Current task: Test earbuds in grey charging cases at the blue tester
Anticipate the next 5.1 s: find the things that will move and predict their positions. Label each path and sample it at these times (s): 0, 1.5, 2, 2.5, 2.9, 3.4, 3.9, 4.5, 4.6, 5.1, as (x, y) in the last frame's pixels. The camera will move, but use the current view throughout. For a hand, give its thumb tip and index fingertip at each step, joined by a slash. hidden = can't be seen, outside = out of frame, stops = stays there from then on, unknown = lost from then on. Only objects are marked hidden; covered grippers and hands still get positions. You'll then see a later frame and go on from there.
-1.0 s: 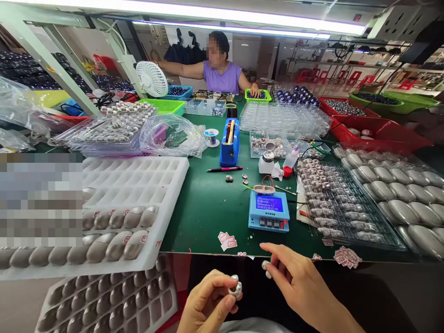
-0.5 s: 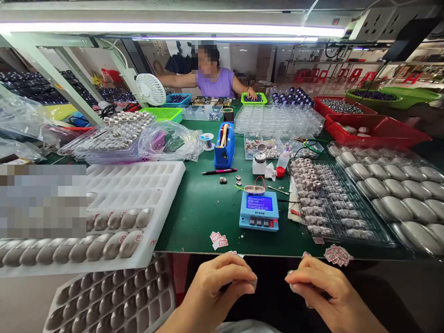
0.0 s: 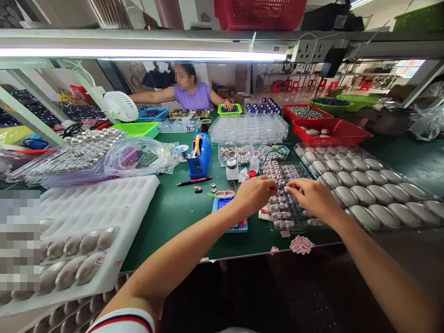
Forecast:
grey charging case: hidden outside outside outside (218, 298) (277, 314) (292, 286) (245, 296) (238, 299) (216, 293)
left hand: (274, 191)/(275, 192) outside outside outside (215, 312)/(218, 291) (274, 327)/(271, 304) (291, 286)/(279, 283) (238, 293)/(238, 294) (231, 296)/(233, 297) (213, 307)/(213, 276)

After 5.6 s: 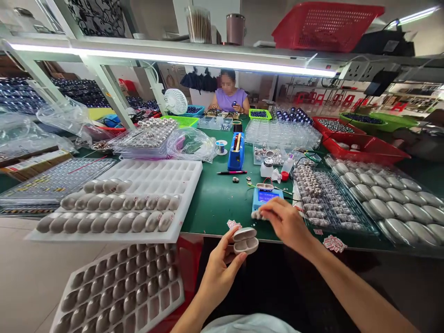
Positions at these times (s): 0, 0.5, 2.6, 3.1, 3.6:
silver earbud: (255, 215) (261, 185) stops
silver earbud: (263, 216) (269, 187) hidden (272, 185) (272, 185)
left hand: (247, 252)/(241, 228) (240, 254)/(235, 231) (30, 314)/(8, 316) outside (140, 321)/(138, 312)
right hand: (264, 210)/(260, 212) (270, 183)/(265, 179) unknown

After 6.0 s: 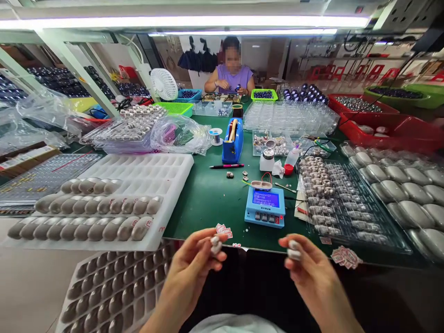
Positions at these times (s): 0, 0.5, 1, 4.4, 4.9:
silver earbud: (216, 245) (232, 236) (218, 212) hidden hidden
silver earbud: (293, 250) (270, 238) (274, 229) hidden hidden
left hand: (216, 245)/(219, 235) (233, 240)/(234, 230) (217, 215)/(218, 205) unknown
right hand: (288, 246)/(283, 237) (273, 237)/(267, 228) (281, 224)/(273, 219) unknown

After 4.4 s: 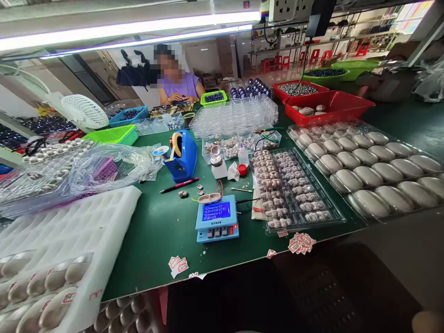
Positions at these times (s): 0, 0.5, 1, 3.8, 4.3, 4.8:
grey charging case: hidden hidden hidden (201, 325) (210, 319) (220, 312)

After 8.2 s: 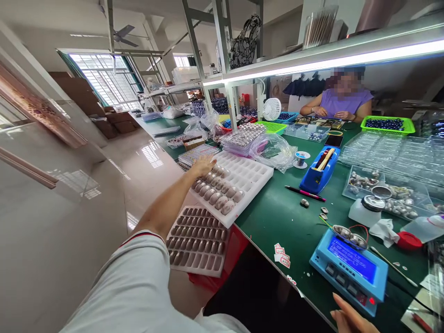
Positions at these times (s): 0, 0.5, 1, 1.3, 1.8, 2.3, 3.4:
silver earbud: (344, 233) (344, 233) (344, 233) (344, 233) (346, 231) (287, 258) (300, 289)
silver earbud: (357, 240) (357, 240) (357, 240) (357, 240) (361, 240) (358, 313) (348, 327)
left hand: (219, 164)/(215, 158) (213, 165)/(215, 162) (224, 167)/(218, 160) (280, 223)/(286, 200) (346, 230)/(353, 231) (290, 252)/(292, 253) (302, 303)/(307, 281)

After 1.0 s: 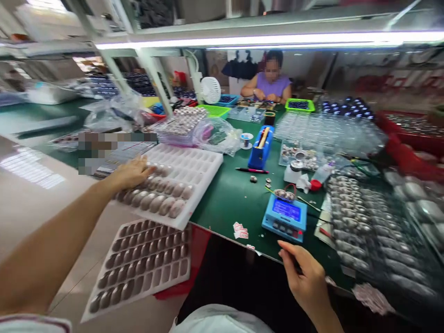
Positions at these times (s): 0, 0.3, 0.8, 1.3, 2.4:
silver earbud: (281, 193) (281, 193) (282, 192) (243, 233) (256, 252)
silver earbud: (289, 196) (289, 196) (291, 194) (293, 247) (289, 259)
left hand: (160, 162)/(152, 156) (232, 205)/(234, 182) (282, 191)/(286, 190) (244, 227)/(246, 226) (258, 263)/(260, 243)
right hand: (285, 253)/(278, 244) (288, 249)/(280, 243) (292, 194)/(290, 190) (307, 250)/(296, 242) (291, 266)/(285, 252)

